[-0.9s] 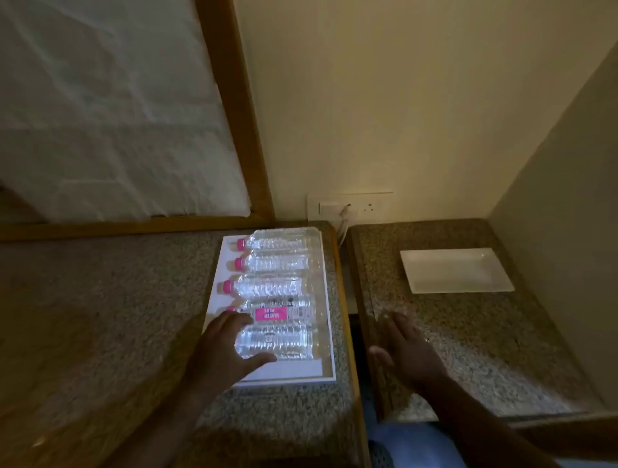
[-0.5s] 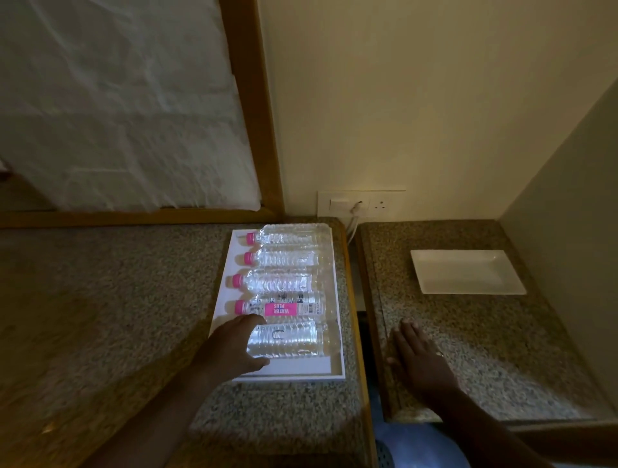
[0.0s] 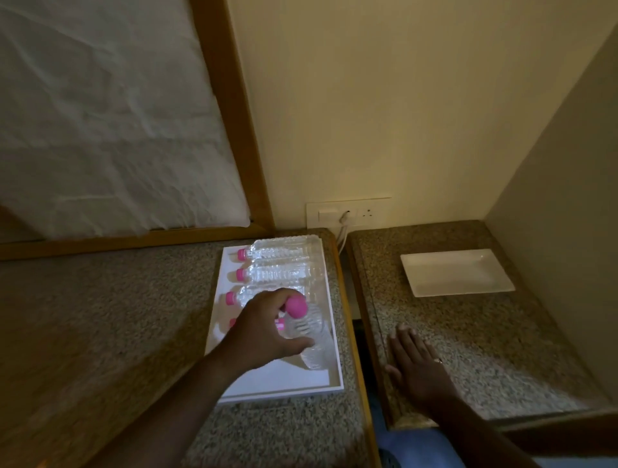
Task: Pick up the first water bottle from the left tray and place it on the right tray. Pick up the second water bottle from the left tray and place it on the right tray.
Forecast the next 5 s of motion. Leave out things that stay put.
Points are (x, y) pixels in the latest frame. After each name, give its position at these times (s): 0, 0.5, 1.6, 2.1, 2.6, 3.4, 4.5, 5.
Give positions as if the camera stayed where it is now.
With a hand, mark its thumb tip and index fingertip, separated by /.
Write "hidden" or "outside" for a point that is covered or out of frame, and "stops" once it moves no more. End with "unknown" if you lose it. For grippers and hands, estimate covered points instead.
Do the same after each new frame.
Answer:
clear water bottle with pink cap: (304, 334) (318, 333) (499, 246) stops
clear water bottle with pink cap: (273, 321) (273, 321) (273, 321) (273, 321) (273, 321) (281, 332) (310, 312) (317, 302)
left hand: (316, 345)/(307, 300) (341, 361)/(321, 321) (520, 258)/(491, 230) (513, 268)/(489, 236) (406, 305)/(392, 289) (295, 349)/(293, 311) (319, 321)/(309, 282) (335, 311)/(315, 281)
right hand: (386, 360)/(394, 341) (391, 366)/(398, 340) (474, 348)/(482, 319) (472, 349)/(483, 319) (445, 351)/(452, 332) (405, 356)/(412, 330) (402, 360)/(411, 342) (412, 361)/(423, 336)

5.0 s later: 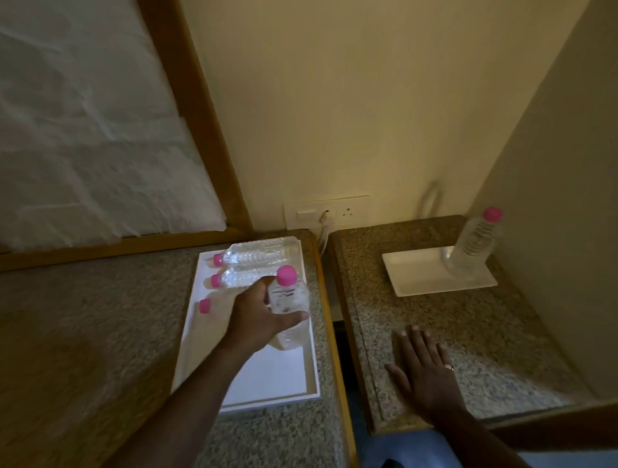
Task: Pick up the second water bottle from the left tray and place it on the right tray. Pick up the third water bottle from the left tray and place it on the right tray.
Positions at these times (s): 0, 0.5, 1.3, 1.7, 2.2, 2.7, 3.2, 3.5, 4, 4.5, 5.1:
clear water bottle with pink cap: (289, 307) (409, 241) (447, 244) stops
clear water bottle with pink cap: (232, 303) (232, 303) (232, 303) (232, 303) (247, 302) (252, 334) (255, 333) (267, 315) (279, 303) (302, 272) (413, 251)
left hand: (306, 315)/(286, 285) (426, 254)/(407, 223) (466, 257)/(449, 227) (412, 274)/(394, 248) (299, 320)/(289, 282) (294, 353)/(286, 301) (241, 360)/(229, 326) (254, 326)/(246, 287) (296, 313)/(281, 272) (327, 281)/(305, 243) (440, 260)/(415, 234)
right hand: (391, 362)/(404, 335) (438, 348)/(447, 325) (441, 347)/(451, 321) (441, 347)/(452, 319) (390, 362)/(397, 340) (385, 355)/(397, 340) (385, 356)/(398, 341) (386, 358)/(398, 339) (388, 359)/(396, 339) (395, 356)/(405, 331) (432, 347)/(442, 325)

